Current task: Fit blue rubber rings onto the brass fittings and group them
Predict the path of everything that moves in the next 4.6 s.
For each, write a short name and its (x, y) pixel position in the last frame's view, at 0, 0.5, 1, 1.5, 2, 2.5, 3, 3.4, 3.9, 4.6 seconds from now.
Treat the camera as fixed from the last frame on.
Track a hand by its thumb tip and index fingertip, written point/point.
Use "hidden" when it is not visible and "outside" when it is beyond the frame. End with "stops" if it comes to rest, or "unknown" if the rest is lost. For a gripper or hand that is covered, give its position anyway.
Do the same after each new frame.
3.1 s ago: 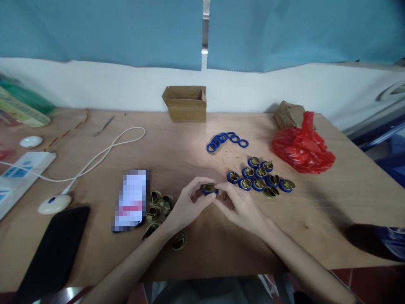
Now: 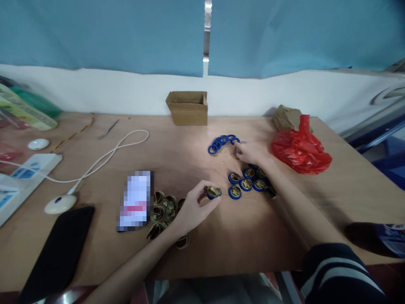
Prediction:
left hand: (218, 197)/(218, 191) (218, 198)/(219, 191) (219, 199)/(219, 191) (218, 200)/(218, 189) (218, 199)/(213, 181) (212, 199)/(218, 182) (211, 201)/(216, 185) (220, 205)/(217, 180) (219, 206)/(219, 183) (221, 206)/(217, 183)
right hand: (239, 153)/(234, 153) (234, 155)/(235, 152) (233, 157)/(235, 154) (233, 155)/(239, 156) (224, 185)/(229, 195) (217, 188)/(221, 196) (214, 192)/(221, 198) (218, 187)/(224, 196) (220, 187)/(226, 198) (218, 192)/(226, 187)

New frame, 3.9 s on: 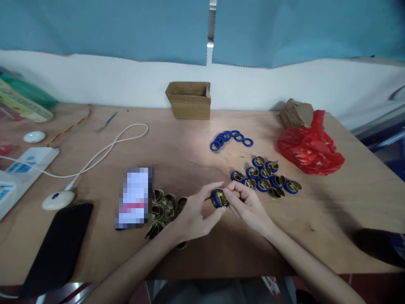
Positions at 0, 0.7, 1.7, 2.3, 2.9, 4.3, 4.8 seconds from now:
brass fitting with blue ring: (220, 198) (219, 198) (216, 202) (269, 203) hidden (282, 232) (282, 232)
brass fitting: (182, 244) (182, 244) (182, 244) (182, 244) (183, 241) (220, 297) (219, 297)
left hand: (221, 209)/(222, 184) (223, 208)/(220, 185) (216, 206)/(218, 199) (219, 210)/(217, 213) (185, 241)/(183, 236) (223, 297)/(221, 264) (214, 285)/(219, 259)
right hand: (223, 190)/(229, 201) (221, 194)/(229, 188) (224, 202)/(225, 206) (273, 196)/(275, 200) (232, 200)/(235, 204) (223, 273)/(217, 261) (222, 276)/(220, 264)

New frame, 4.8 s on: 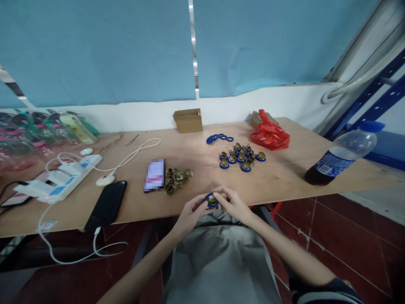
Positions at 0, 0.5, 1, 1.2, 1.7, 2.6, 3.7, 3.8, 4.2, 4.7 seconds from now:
left hand: (209, 201)/(213, 196) (209, 203)/(209, 192) (206, 201)/(204, 190) (207, 202)/(205, 191) (207, 201)/(208, 193) (209, 203)/(207, 198) (211, 206)/(209, 194) (211, 206)/(210, 194) (211, 203)/(212, 197) (211, 207)/(209, 191)
right hand: (214, 194)/(214, 197) (214, 194)/(213, 199) (215, 196)/(211, 194) (216, 197)/(211, 195) (216, 198)/(212, 196) (216, 201)/(212, 200) (217, 201)/(211, 198) (217, 201)/(211, 198) (216, 198)/(212, 192) (215, 203)/(214, 201)

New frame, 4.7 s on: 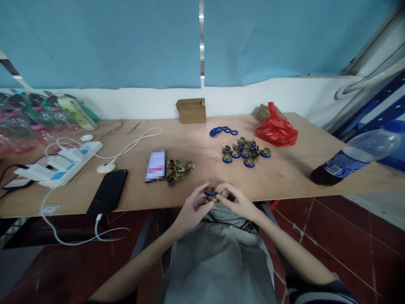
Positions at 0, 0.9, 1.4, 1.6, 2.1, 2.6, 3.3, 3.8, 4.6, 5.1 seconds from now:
brass fitting: (211, 195) (206, 196) (205, 197) (204, 198) (207, 208) (214, 231) (211, 217) (212, 214) (214, 230) (215, 224)
blue rubber ring: (211, 193) (205, 196) (205, 197) (203, 198) (205, 209) (213, 232) (210, 217) (211, 214) (211, 231) (213, 226)
left hand: (213, 202)/(211, 185) (211, 205)/(207, 193) (210, 207)/(206, 194) (210, 209)/(204, 196) (212, 222)/(207, 204) (217, 245)/(218, 227) (214, 225)/(215, 212) (218, 226)/(214, 206) (219, 246)/(221, 225) (217, 236)/(220, 219)
right hand: (217, 197)/(215, 195) (221, 144)/(222, 142) (214, 147)/(216, 145) (212, 148)/(212, 147) (211, 194)/(217, 194) (225, 235)/(227, 237) (218, 219)/(219, 221) (214, 218)/(221, 220) (218, 238)/(222, 237) (218, 225)/(220, 226)

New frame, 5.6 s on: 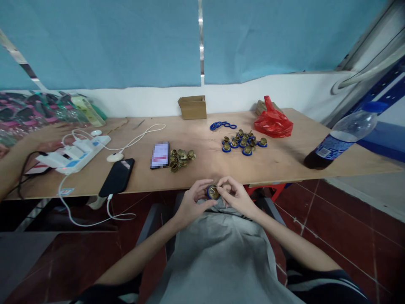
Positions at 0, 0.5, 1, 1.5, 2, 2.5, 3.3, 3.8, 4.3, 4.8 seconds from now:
brass fitting: (213, 193) (202, 193) (204, 196) (205, 190) (209, 197) (233, 168) (242, 156) stops
blue rubber ring: (212, 193) (201, 194) (202, 198) (209, 189) (211, 195) (233, 171) (242, 158) stops
brass fitting: (191, 155) (191, 155) (191, 155) (191, 155) (191, 155) (191, 155) (191, 155) (191, 155) (191, 155) (203, 151)
blue rubber ring: (213, 127) (213, 127) (213, 127) (213, 127) (213, 127) (213, 127) (213, 127) (212, 126) (214, 152) (230, 168)
left hand: (218, 203)/(212, 183) (209, 205)/(201, 188) (209, 210)/(201, 193) (209, 194)/(209, 183) (205, 201)/(211, 188) (207, 209)/(211, 197) (205, 183)/(207, 176) (203, 181)/(205, 174) (192, 156)/(190, 148) (204, 155)/(202, 152)
right hand: (217, 187)/(218, 188) (219, 215)/(206, 201) (218, 217)/(208, 206) (218, 198)/(210, 185) (212, 203)/(212, 201) (235, 169)/(234, 170) (217, 139)/(216, 139) (214, 128)/(212, 126) (225, 153)/(214, 149) (233, 163)/(232, 166)

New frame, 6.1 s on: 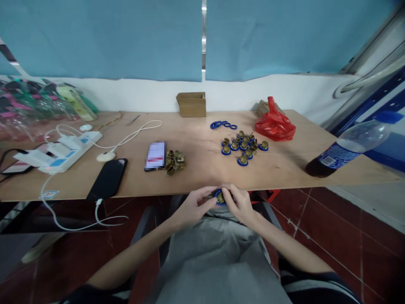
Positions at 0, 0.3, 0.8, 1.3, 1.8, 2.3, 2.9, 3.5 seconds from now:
brass fitting: (220, 197) (221, 194) (220, 212) (220, 217) (219, 202) (219, 195) (222, 209) (216, 203)
blue rubber ring: (219, 197) (221, 194) (220, 212) (220, 217) (217, 201) (218, 192) (221, 203) (216, 198)
left hand: (220, 199)/(225, 190) (217, 196)/(223, 186) (217, 214)/(219, 200) (216, 216)/(219, 204) (218, 210)/(216, 191) (218, 200)/(221, 188) (216, 210)/(224, 199) (209, 199)/(218, 194)
right hand: (223, 191)/(218, 192) (226, 189)/(220, 184) (230, 209)/(220, 202) (229, 214)/(219, 207) (227, 201)/(219, 192) (226, 194)/(220, 185) (230, 203)/(222, 199) (225, 202)/(222, 201)

